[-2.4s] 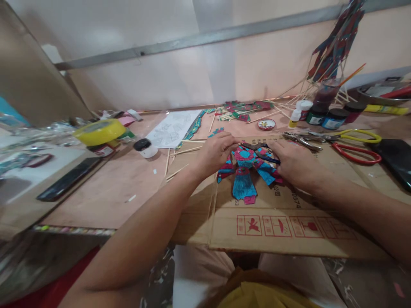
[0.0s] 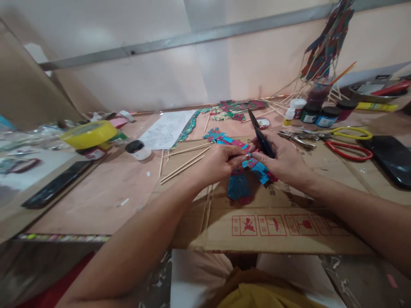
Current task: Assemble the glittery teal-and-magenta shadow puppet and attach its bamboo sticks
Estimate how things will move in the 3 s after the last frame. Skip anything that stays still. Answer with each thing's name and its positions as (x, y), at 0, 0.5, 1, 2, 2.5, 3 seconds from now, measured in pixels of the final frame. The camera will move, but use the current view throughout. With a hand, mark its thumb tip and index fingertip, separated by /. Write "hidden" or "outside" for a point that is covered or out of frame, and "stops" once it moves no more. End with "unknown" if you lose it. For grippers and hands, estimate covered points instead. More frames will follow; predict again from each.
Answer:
blue-handled pliers: (261, 139) (260, 139) (268, 138) (272, 180) hidden hidden
left hand: (247, 159)/(248, 165) (247, 159)/(251, 164) (211, 139)/(214, 141) (197, 150)/(198, 148) (201, 153)/(205, 155) unknown
right hand: (253, 155)/(250, 146) (252, 153)/(250, 145) (259, 149)/(260, 137) (280, 196)/(265, 180) unknown

